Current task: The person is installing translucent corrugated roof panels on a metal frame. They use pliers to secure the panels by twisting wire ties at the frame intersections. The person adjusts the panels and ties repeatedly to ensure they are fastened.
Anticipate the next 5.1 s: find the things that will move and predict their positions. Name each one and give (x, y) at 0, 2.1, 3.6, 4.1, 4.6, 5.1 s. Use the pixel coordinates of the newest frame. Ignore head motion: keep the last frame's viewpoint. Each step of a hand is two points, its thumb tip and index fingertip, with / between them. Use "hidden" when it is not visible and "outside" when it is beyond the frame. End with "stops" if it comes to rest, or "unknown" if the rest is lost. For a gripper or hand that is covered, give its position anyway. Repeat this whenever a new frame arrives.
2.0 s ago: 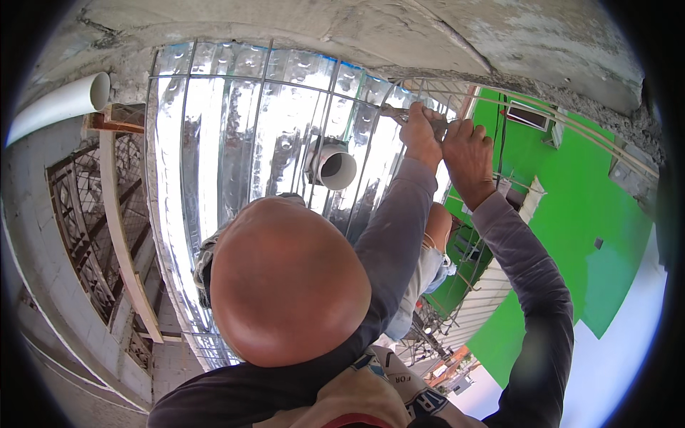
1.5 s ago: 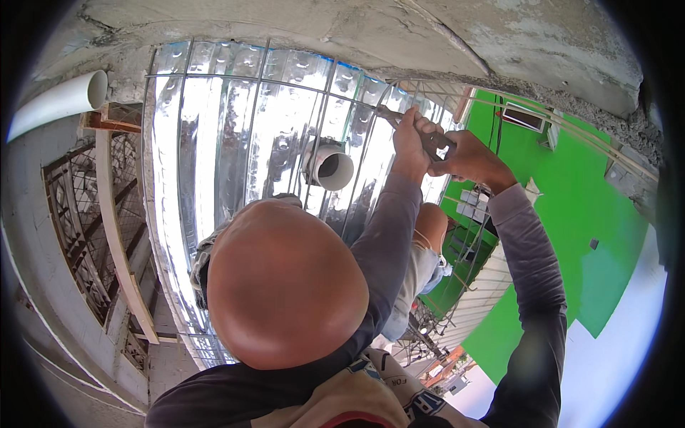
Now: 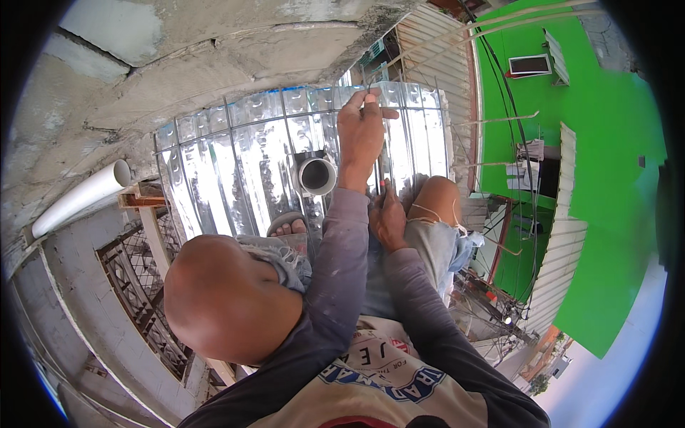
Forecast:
metal pliers: (383, 173) (383, 159) stops
thin tie wire: (370, 96) (364, 119) (352, 111) (361, 112) (366, 118) (356, 113)
left hand: (372, 96)/(381, 95) (368, 119)/(358, 123) (347, 104)/(344, 108) (360, 107)/(355, 110) (368, 121)/(362, 110) (370, 126)/(369, 118)
right hand: (380, 200)/(389, 180) (365, 120)/(365, 125) (355, 118)/(359, 124) (359, 126)/(364, 128) (364, 126)/(368, 129) (363, 106)/(370, 119)

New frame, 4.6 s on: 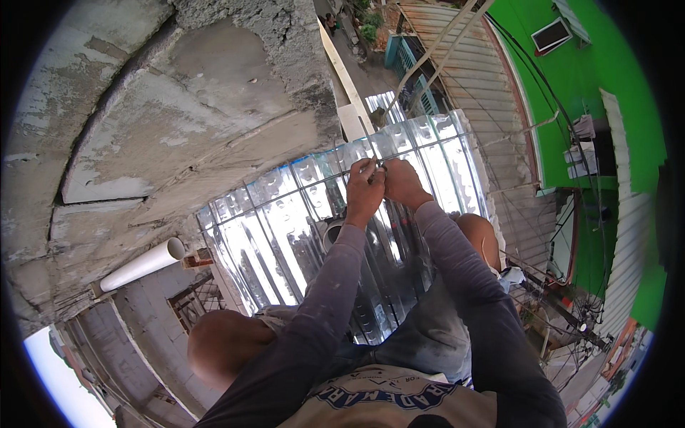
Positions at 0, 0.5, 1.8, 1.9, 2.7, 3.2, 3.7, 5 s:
metal pliers: (380, 226) (380, 226) (380, 226) (380, 226) (380, 226) (387, 214) (388, 221) (389, 177)
thin tie wire: (380, 166) (367, 164) (378, 158) (375, 150) (367, 165) (367, 165) hidden hidden
left hand: (380, 170)/(374, 159) (385, 175)/(382, 165) (378, 148)/(368, 148) (374, 146)/(368, 146) (353, 176)/(358, 175) (391, 201)/(395, 206) (395, 204)/(391, 208) (411, 164)/(428, 161)
right hand: (381, 174)/(386, 176) (371, 157)/(383, 167) (371, 163)/(382, 169) (373, 163)/(385, 166) (414, 226)/(419, 233) (386, 251)/(396, 237) (385, 246)/(389, 234) (451, 179)/(437, 147)

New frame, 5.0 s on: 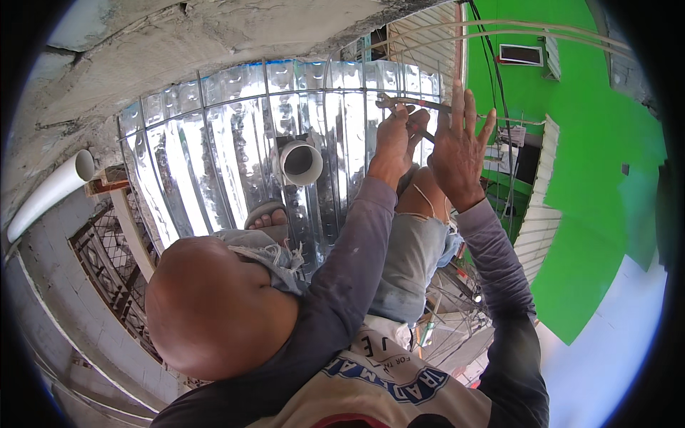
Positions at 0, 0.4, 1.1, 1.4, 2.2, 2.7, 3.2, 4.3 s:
metal pliers: (410, 109) (393, 93) (389, 88) (392, 90) (393, 110) (405, 103) (407, 99) (400, 102)
left hand: (399, 105)/(414, 108) (382, 95)/(401, 95) (379, 89)/(399, 86) (384, 78)/(410, 88) (408, 92)/(407, 108) (409, 85)/(422, 98) (416, 85)/(422, 91) (401, 82)/(416, 94)
right hand: (445, 133)/(446, 101) (424, 105)/(426, 86) (425, 96)/(430, 89) (426, 99)/(430, 85) (414, 143)/(420, 134) (439, 141)/(442, 135) (447, 115)/(453, 112) (439, 132)/(440, 130)

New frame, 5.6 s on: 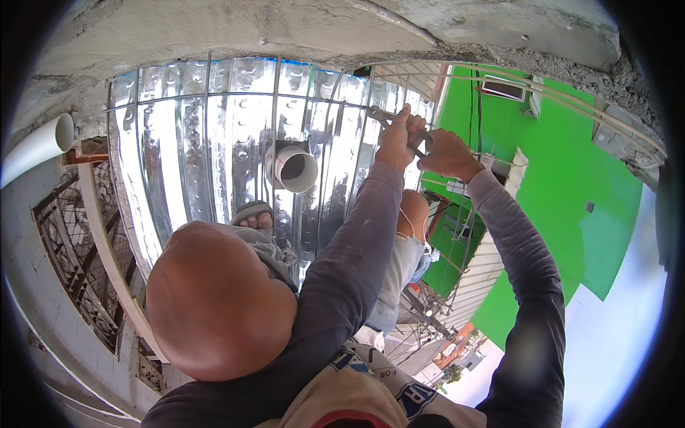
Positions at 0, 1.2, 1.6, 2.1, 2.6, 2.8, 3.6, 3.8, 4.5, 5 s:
metal pliers: (397, 125) (396, 129) (399, 127) (396, 120) (394, 129) (397, 140) (326, 181) stops
left hand: (404, 106)/(408, 117) (407, 112)/(410, 120) (402, 109)/(404, 115) (402, 106)/(405, 116) (406, 114)/(407, 123) (411, 133)/(402, 142) (565, 193)/(554, 161) (543, 224)/(543, 192) (412, 100)/(408, 88) (421, 82)/(413, 70)
right hand: (425, 162)/(431, 160) (413, 170)/(416, 161) (429, 157)/(432, 147) (428, 149)/(432, 141) (414, 161)/(428, 152) (403, 164)/(401, 177) (321, 208)/(319, 200) (323, 210)/(322, 202) (410, 340)/(406, 340) (364, 335)/(365, 333)

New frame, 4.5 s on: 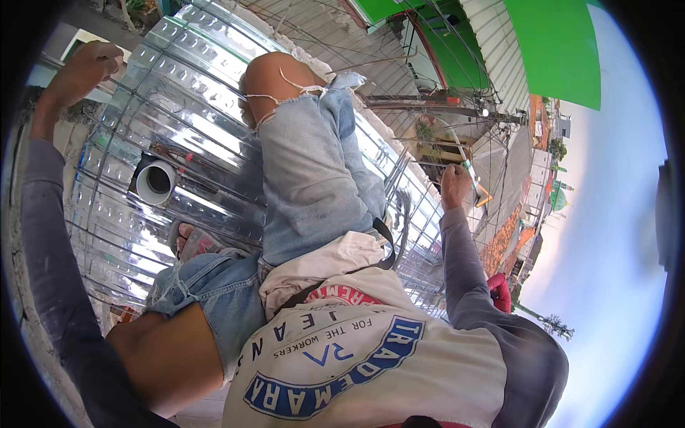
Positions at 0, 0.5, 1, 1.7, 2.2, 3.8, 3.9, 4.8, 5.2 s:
thin tie wire: hidden hidden (410, 179) (346, 40) (355, 69) (280, 97) (276, 97) (277, 79) (296, 86)
left hand: (116, 62)/(118, 54) (103, 52)/(105, 47) (83, 40)/(82, 34) (339, 69)/(319, 20) (345, 145)/(352, 123) (270, 126)/(253, 130) (261, 126)/(246, 130) (275, 161)/(253, 152) (293, 146)/(293, 130)
right hand: (449, 166)/(448, 168) (410, 194)/(412, 190) (411, 185)/(411, 187) (361, 26)/(353, 18) (393, 54)/(383, 47) (297, 108)/(292, 107) (288, 112)/(284, 111) (271, 79)/(268, 81) (300, 84)/(297, 83)

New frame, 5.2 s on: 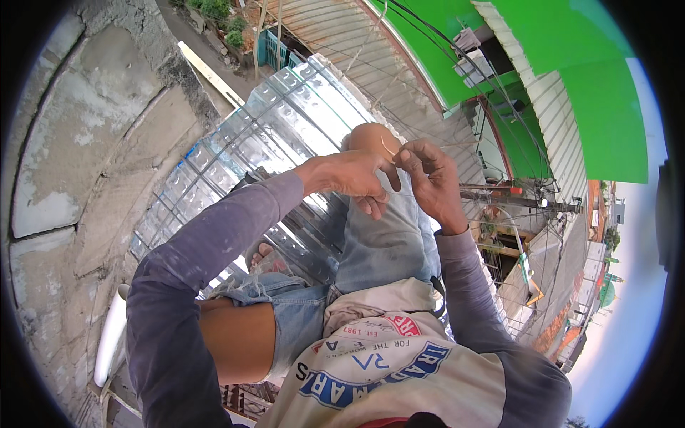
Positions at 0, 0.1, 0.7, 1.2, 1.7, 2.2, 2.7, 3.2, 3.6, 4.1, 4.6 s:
thin tie wire: (400, 155) (406, 157) (401, 138) (405, 159) hidden hidden hidden hidden hidden hidden hidden
left hand: (391, 199)/(390, 190) (400, 189)/(399, 181) (399, 126)/(398, 125) outside (363, 21)/(345, 38) (266, 90)/(262, 101) (269, 99)/(268, 98) (270, 98)/(270, 96) stops
right hand: (404, 154)/(401, 153) (413, 154)/(409, 154) (404, 143)/(399, 136) (419, 165)/(410, 162) (325, 137)/(326, 153) (311, 116)/(326, 105) stops

